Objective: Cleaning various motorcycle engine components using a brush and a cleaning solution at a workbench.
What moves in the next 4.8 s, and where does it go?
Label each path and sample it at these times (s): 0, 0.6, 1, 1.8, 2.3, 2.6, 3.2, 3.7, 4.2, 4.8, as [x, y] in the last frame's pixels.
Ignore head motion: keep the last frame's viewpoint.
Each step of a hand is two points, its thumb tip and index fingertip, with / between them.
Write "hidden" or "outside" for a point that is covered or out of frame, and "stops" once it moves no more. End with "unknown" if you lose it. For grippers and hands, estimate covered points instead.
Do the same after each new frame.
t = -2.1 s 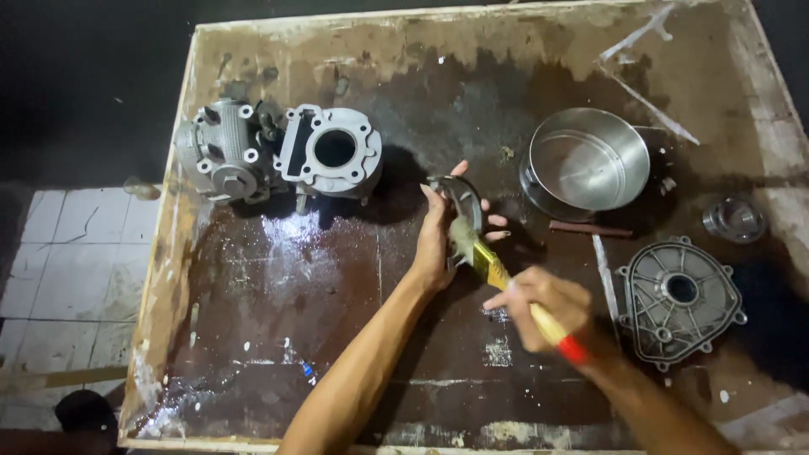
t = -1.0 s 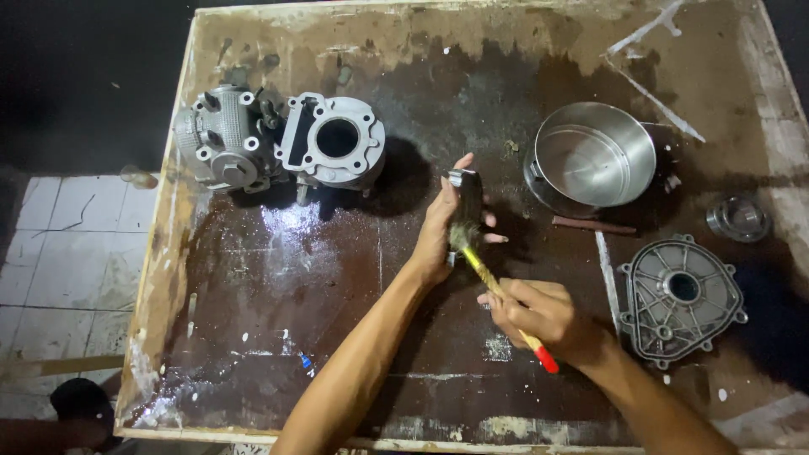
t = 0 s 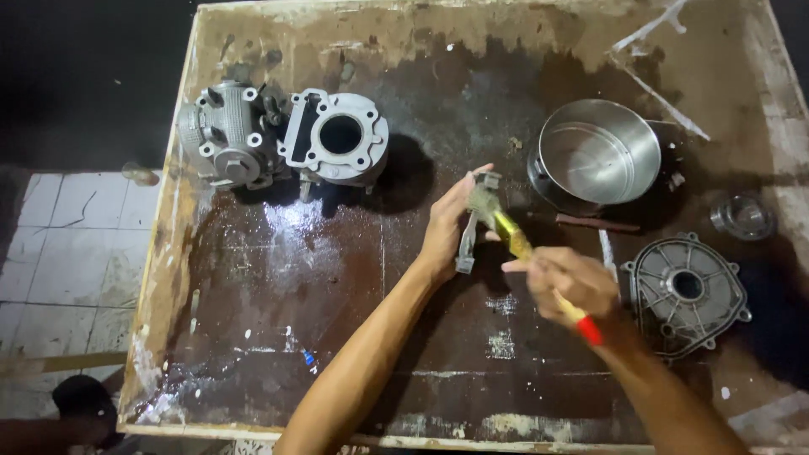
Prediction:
yellow paintbrush with red tip: [530, 258] [526, 268] [518, 278] [547, 247] [534, 255] [544, 248] [563, 244] [526, 263] [534, 263] [567, 255]
curved metal brake shoe: [474, 222] [471, 225] [470, 227] [480, 211] [473, 196] [472, 194] [481, 195] [476, 197] [481, 205] [485, 198]
left hand: [465, 182]/[491, 169] [465, 185]/[489, 174] [465, 190]/[483, 176] [472, 198]/[485, 170] [473, 203]/[470, 169] [473, 204]/[468, 167] [470, 203]/[476, 166] [462, 203]/[479, 166] [477, 194]/[483, 161] [487, 205]/[482, 194]
right hand: [545, 292]/[530, 286] [545, 271]/[550, 280] [510, 299]/[515, 295] [574, 242]/[582, 257] [561, 254]/[571, 266] [574, 245]/[582, 256] [566, 247]/[577, 254] [547, 259]/[553, 271] [553, 255]/[556, 264] [575, 249]/[585, 261]

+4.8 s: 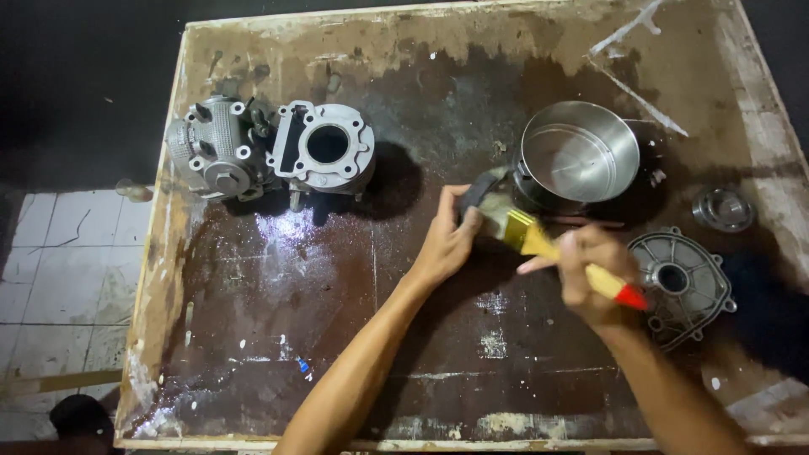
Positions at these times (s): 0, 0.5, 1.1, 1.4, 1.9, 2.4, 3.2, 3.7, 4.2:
yellow paintbrush with red tip: [554, 250] [522, 267] [535, 258] [538, 254] [508, 279] [532, 272] [556, 255] [563, 252] [718, 298]
curved metal brake shoe: [474, 198] [463, 201] [460, 200] [460, 198] [459, 198] [477, 207] [487, 199] [486, 207] [567, 232]
left hand: [475, 205]/[470, 195] [436, 184]/[485, 192] [427, 185]/[481, 190] [427, 184]/[478, 194] [432, 186]/[475, 189] [460, 201]/[475, 188] [462, 203]/[464, 193] [467, 202]/[471, 192] [552, 255]/[543, 225]
right hand: [560, 244]/[571, 256] [543, 263]/[552, 270] [541, 261]/[546, 264] [567, 241]/[574, 244] [569, 244]/[572, 247] [541, 275]/[553, 287] [555, 281]/[565, 280] [565, 255]/[574, 267] [750, 282]/[726, 293]

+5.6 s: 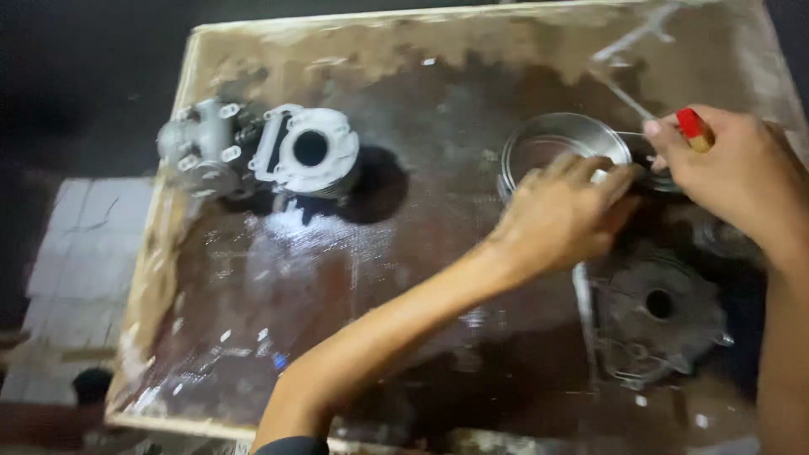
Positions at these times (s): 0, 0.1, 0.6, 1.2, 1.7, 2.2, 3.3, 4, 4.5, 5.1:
yellow paintbrush with red tip: [698, 136] [609, 141] [380, 154] [438, 197] [577, 284] [606, 262] [583, 175] [553, 239] [528, 275] [532, 285]
curved metal brake shoe: [655, 174] hidden hidden hidden [705, 169] stops
finned engine cylinder block: [307, 152] [307, 152] [310, 138] [365, 176] [445, 257] [455, 255] [437, 216] [437, 217] [445, 218] [450, 215]
left hand: [625, 216]/[632, 164] [521, 187]/[523, 140] [334, 187]/[320, 145] [374, 232]/[365, 198] [399, 282]/[429, 251] [467, 310]/[443, 277] [408, 180]/[416, 214] [410, 201]/[416, 224] [414, 207]/[416, 229] [412, 210]/[412, 236]
right hand: [650, 128]/[663, 141] [559, 140]/[570, 156] [351, 180]/[322, 150] [405, 220]/[392, 202] [583, 251]/[545, 239] [707, 256]/[615, 237] [570, 163]/[583, 170] [554, 220]/[557, 239] [542, 251]/[546, 261] [528, 283]/[531, 287]

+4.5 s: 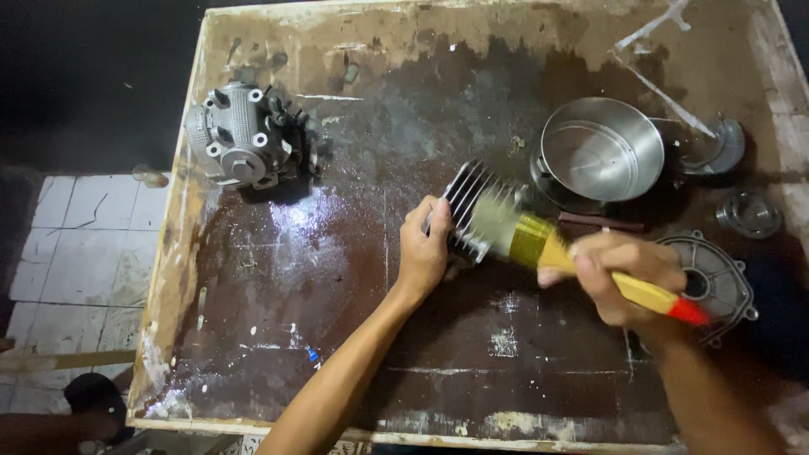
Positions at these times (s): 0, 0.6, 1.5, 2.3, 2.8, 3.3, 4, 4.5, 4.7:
yellow paintbrush with red tip: [574, 264] [576, 275] [597, 238] [576, 245] [628, 248] [632, 257] [626, 239] [576, 291] [578, 282]
right hand: [588, 240]/[592, 250] [570, 274]/[576, 277] [601, 227]/[608, 243] [566, 248]/[576, 256] [614, 236]/[614, 254] [617, 246]/[625, 263] [625, 221]/[638, 233] [600, 264]/[605, 276] [592, 258]/[599, 274]

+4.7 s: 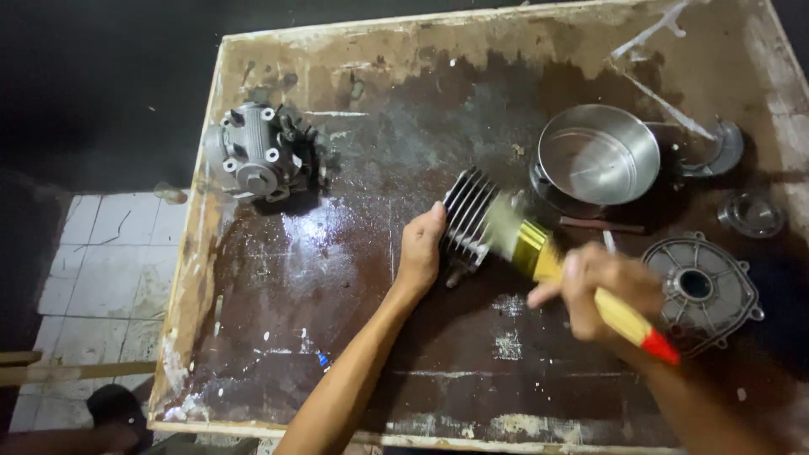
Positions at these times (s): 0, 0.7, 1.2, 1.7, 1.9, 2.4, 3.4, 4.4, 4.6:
yellow paintbrush with red tip: [566, 278] [567, 256] [517, 279] [500, 277] [526, 266] [574, 257] [573, 267] [545, 272] [546, 284]
left hand: [439, 210]/[450, 233] [436, 234]/[455, 228] [414, 237]/[467, 220] [453, 227]/[457, 237] [458, 223]/[468, 222] [433, 216]/[459, 231] [490, 248]/[474, 224] [438, 232]/[469, 217] [439, 224]/[454, 228]
right hand: [578, 254]/[586, 270] [574, 251]/[569, 262] [500, 262]/[525, 287] [505, 255]/[530, 285] [516, 249]/[535, 273] [563, 246]/[576, 277] [576, 245]/[590, 270] [545, 267]/[553, 279] [528, 306]/[550, 321]

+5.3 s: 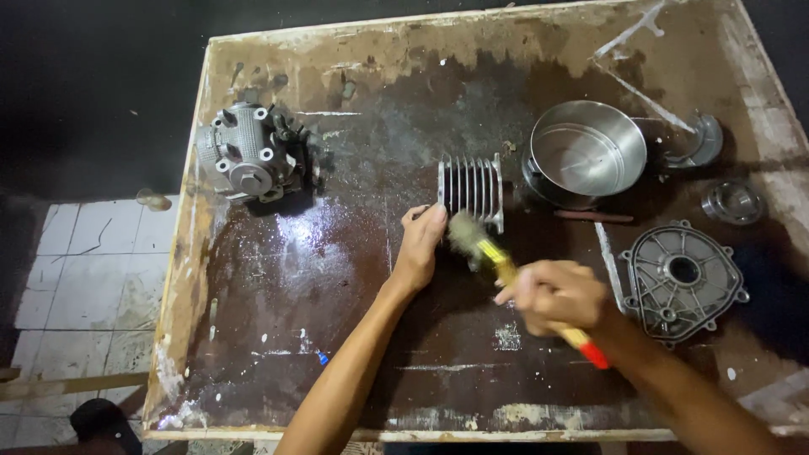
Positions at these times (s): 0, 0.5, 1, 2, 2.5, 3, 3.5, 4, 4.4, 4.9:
yellow paintbrush with red tip: [518, 284] [554, 213] [548, 229] [606, 225] [589, 262] [576, 282] [563, 272] [537, 280] [550, 244] [548, 249]
finned engine cylinder block: [470, 197] [475, 217] [476, 227] [470, 220] [471, 221] [470, 219] [449, 207] [454, 209] [447, 209] [457, 206]
left hand: [440, 215]/[447, 229] [443, 220]/[449, 225] [431, 202]/[452, 224] [441, 219]/[440, 222] [438, 210]/[434, 232] [429, 206]/[428, 234] [397, 177]/[436, 177] [402, 177]/[442, 178] [395, 181]/[443, 179] [408, 182]/[428, 179]
right hand: [510, 291]/[513, 288] [552, 205]/[554, 228] [532, 215]/[546, 228] [595, 217]/[610, 230] [588, 252]/[607, 266] [581, 263]/[589, 280] [570, 247]/[582, 262] [533, 249]/[539, 267] [550, 235]/[560, 248] [548, 235]/[554, 248]

